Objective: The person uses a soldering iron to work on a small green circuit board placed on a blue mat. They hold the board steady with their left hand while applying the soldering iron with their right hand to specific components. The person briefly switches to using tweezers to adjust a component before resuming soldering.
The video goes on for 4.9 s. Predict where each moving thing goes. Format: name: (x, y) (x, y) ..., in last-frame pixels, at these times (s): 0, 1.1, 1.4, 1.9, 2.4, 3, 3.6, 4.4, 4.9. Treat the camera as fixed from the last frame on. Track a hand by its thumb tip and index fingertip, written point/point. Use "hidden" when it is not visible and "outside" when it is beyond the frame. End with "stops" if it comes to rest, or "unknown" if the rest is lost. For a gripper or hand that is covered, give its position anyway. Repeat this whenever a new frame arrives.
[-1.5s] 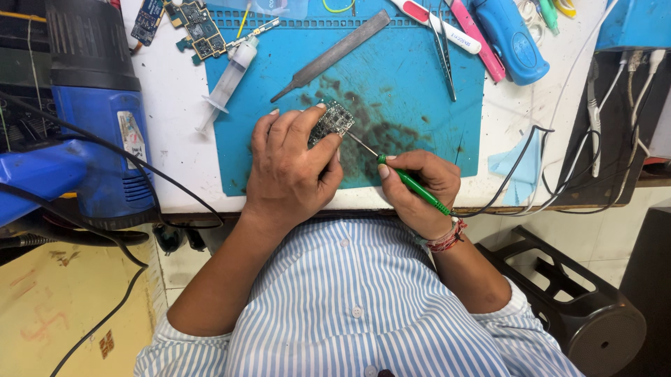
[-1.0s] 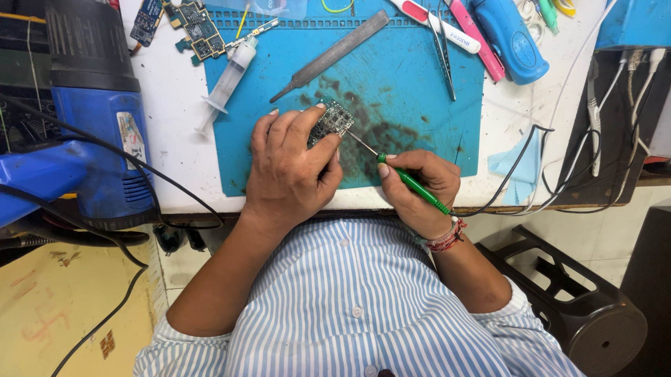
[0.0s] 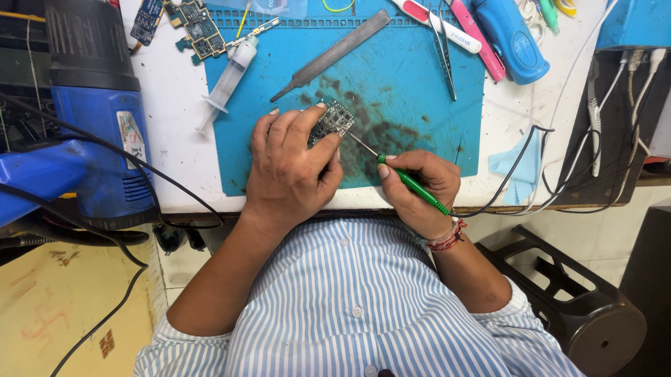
green-handled soldering iron: (401, 175) (400, 175) (401, 175) (408, 170) (397, 100) (413, 81) (382, 90) (362, 40) (362, 122)
small green circuit board: (331, 124) (331, 124) (331, 124) (331, 124) (330, 121) (332, 120) (335, 105) (321, 71) (316, 161)
left hand: (336, 155)/(335, 137) (335, 155)/(335, 137) (335, 155)/(335, 137) (335, 156)/(334, 137) (329, 137)/(295, 86) (330, 139)/(300, 93) (340, 124)/(307, 79) (324, 92)/(304, 57) (324, 177)/(299, 151)
right hand: (385, 167)/(390, 160) (385, 167)/(390, 161) (384, 168)/(389, 161) (396, 163)/(402, 157) (383, 90)/(391, 84) (401, 65)/(405, 67) (372, 90)/(369, 78) (348, 29)/(353, 23) (348, 114)/(354, 106)

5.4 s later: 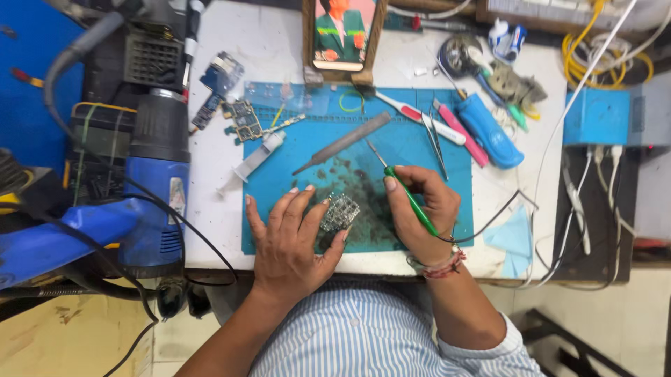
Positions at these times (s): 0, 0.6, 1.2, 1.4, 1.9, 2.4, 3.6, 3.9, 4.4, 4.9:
green-handled soldering iron: (403, 188) (394, 254) (389, 248) stops
small green circuit board: (338, 215) (337, 196) (336, 186) stops
left hand: (341, 233)/(323, 206) (336, 223)/(334, 204) (341, 219)/(337, 205) stops
right hand: (392, 180)/(399, 169) (383, 245)/(390, 239) (376, 237)/(385, 232) stops

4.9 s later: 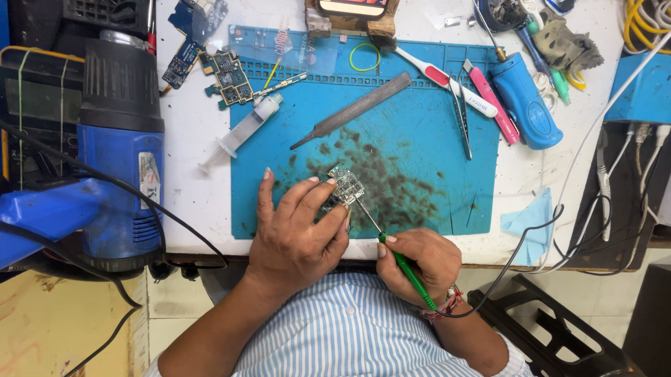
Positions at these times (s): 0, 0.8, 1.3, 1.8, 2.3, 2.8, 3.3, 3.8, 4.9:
green-handled soldering iron: (396, 256) (396, 255) (396, 255) (397, 254) (397, 255) (397, 253) (404, 250) (403, 252) (416, 246)
left hand: (345, 220)/(342, 208) (346, 221)/(342, 210) (346, 221)/(342, 210) (346, 221)/(342, 209) (346, 220)/(341, 209) (346, 220)/(342, 207) (347, 220)/(344, 206) (347, 217)/(331, 181) (353, 220)/(346, 172)
right hand: (383, 243)/(391, 240) (383, 243)/(393, 239) (384, 242)/(392, 239) (384, 242)/(395, 239) (383, 242)/(393, 238) (384, 242)/(393, 239) (392, 238)/(402, 234) (389, 240)/(398, 235) (400, 236)/(409, 232)

